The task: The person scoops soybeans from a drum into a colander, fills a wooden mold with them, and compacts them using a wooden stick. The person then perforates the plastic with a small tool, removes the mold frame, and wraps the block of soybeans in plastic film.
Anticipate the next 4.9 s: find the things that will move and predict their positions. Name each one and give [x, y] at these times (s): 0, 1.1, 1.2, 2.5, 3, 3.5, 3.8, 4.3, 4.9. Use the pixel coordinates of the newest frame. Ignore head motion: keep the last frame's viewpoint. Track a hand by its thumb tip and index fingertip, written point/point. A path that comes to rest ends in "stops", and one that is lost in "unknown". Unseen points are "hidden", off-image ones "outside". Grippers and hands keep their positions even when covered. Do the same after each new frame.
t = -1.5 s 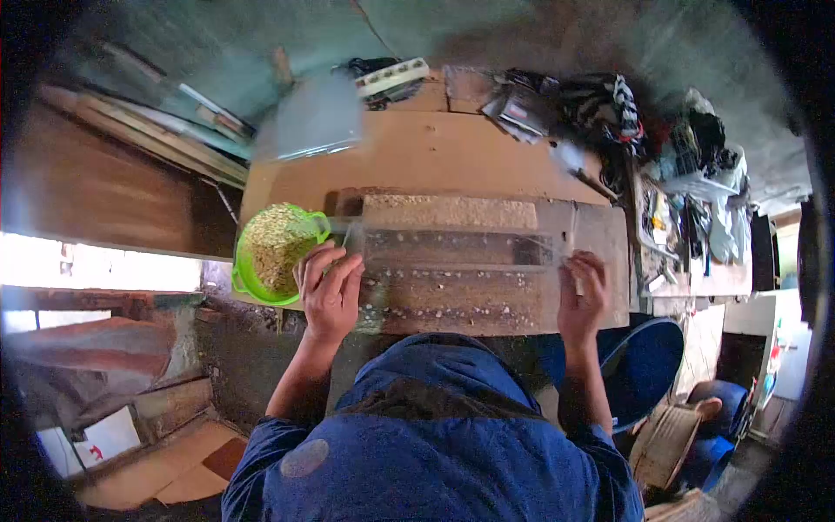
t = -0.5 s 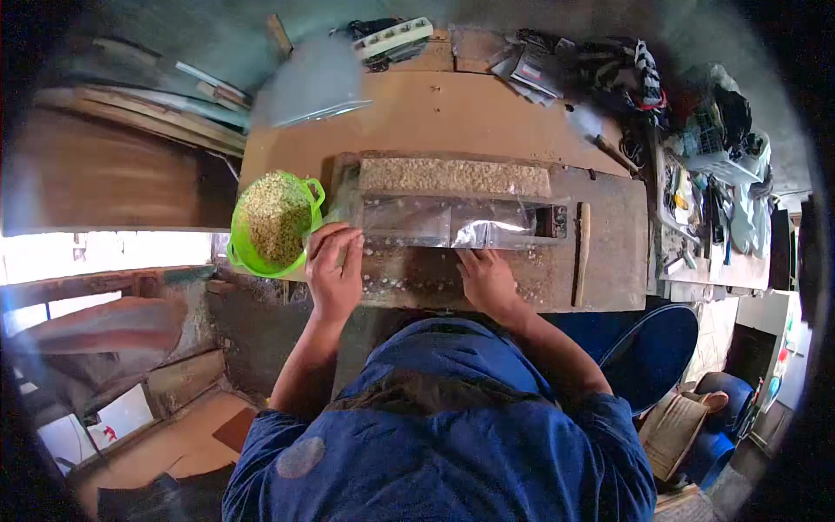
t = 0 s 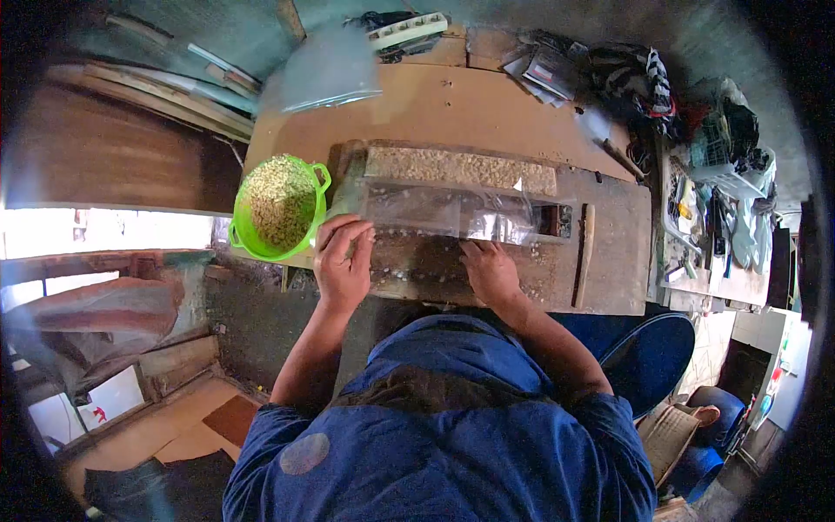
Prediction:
clear plastic sheet: [437, 217] [452, 227] [456, 225] [455, 219] [457, 215] stops
left hand: [369, 232]/[367, 224] [374, 253]/[373, 249] [374, 254]/[372, 249] [418, 286]/[417, 276] [445, 261]/[444, 249] [445, 255]/[438, 253] [438, 259]/[435, 259] [416, 244]/[408, 215] unknown
right hand: [464, 260]/[464, 249] [564, 253]/[565, 248] [556, 259]/[555, 252] [529, 259]/[534, 244] [530, 258]/[533, 247] [527, 269]/[534, 260] [525, 273]/[534, 264] [528, 241]/[533, 217] [524, 267]/[535, 236]

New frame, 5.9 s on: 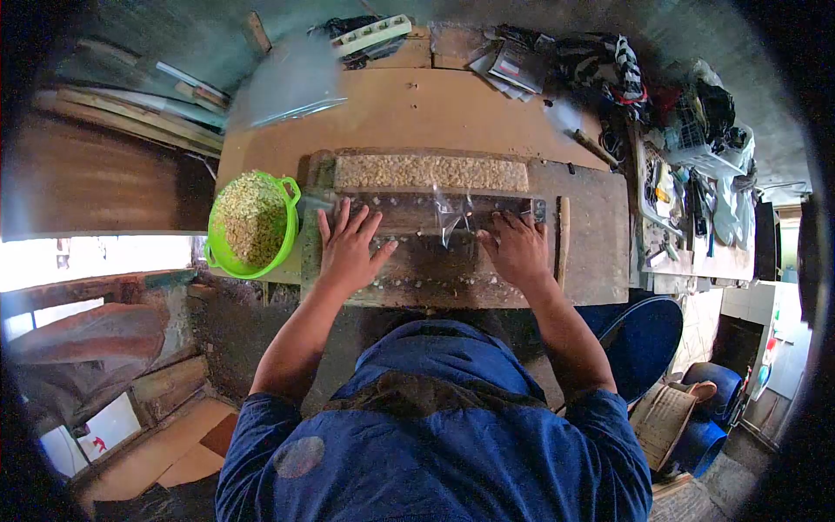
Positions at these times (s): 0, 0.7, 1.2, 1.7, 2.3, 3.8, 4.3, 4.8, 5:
clear plastic sheet: [431, 215] [417, 213] [406, 209] [397, 204] [394, 204] [403, 204] stops
left hand: [391, 244]/[375, 213] [357, 243]/[338, 217] [323, 226]/[321, 209] [326, 234]/[317, 212] [320, 239]/[310, 215] [317, 201]/[312, 187] [315, 203]/[306, 172] [322, 207]/[303, 176] [323, 208]/[301, 176]
right hand: [483, 234]/[497, 215] [439, 229]/[451, 211] [363, 235]/[375, 214] [350, 238]/[354, 213] [363, 235]/[367, 214] [361, 235]/[371, 214] [367, 228]/[372, 209] [348, 239]/[346, 214] [345, 241]/[345, 214]

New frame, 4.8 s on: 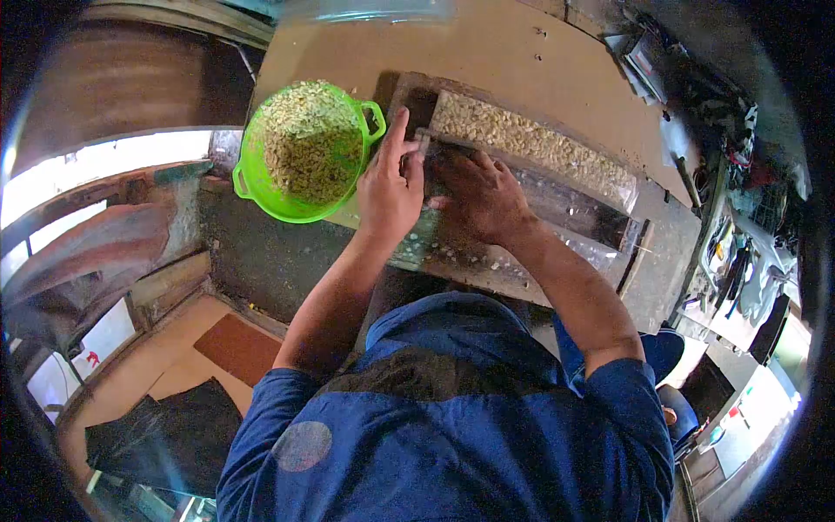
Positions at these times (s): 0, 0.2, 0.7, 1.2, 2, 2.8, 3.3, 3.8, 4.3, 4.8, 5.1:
left hand: [416, 157]/[400, 111] [417, 158]/[398, 111] [415, 158]/[390, 116] [510, 215]/[514, 184] [527, 224]/[513, 194] [599, 257]/[594, 227] [580, 249]/[598, 230] [502, 205]/[514, 162] [473, 193]/[460, 137] [480, 211]/[465, 138] [474, 208]/[464, 138]
right hand: [436, 202]/[437, 167] [433, 205]/[436, 166] [440, 201]/[456, 177] [495, 206]/[495, 189] [636, 239]/[654, 228] [638, 244]/[654, 231] [647, 249]/[664, 239] [593, 233]/[619, 207] [592, 227]/[625, 206] [644, 280]/[657, 277] [616, 293]/[626, 294]

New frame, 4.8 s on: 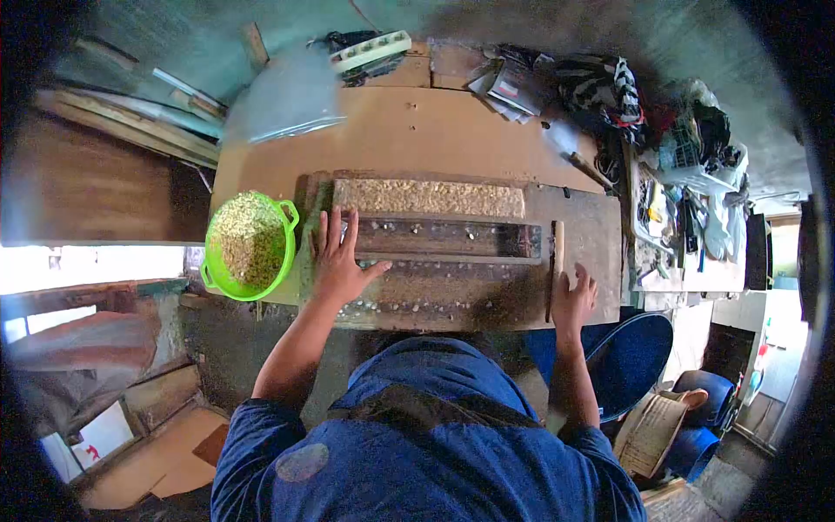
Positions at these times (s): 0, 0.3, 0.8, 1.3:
wooden stick: [557, 268] [558, 267] [568, 266] [530, 255]
right hand: [567, 273]/[581, 263] [548, 297]/[560, 295] [554, 297]/[557, 296] [522, 280]/[522, 279]

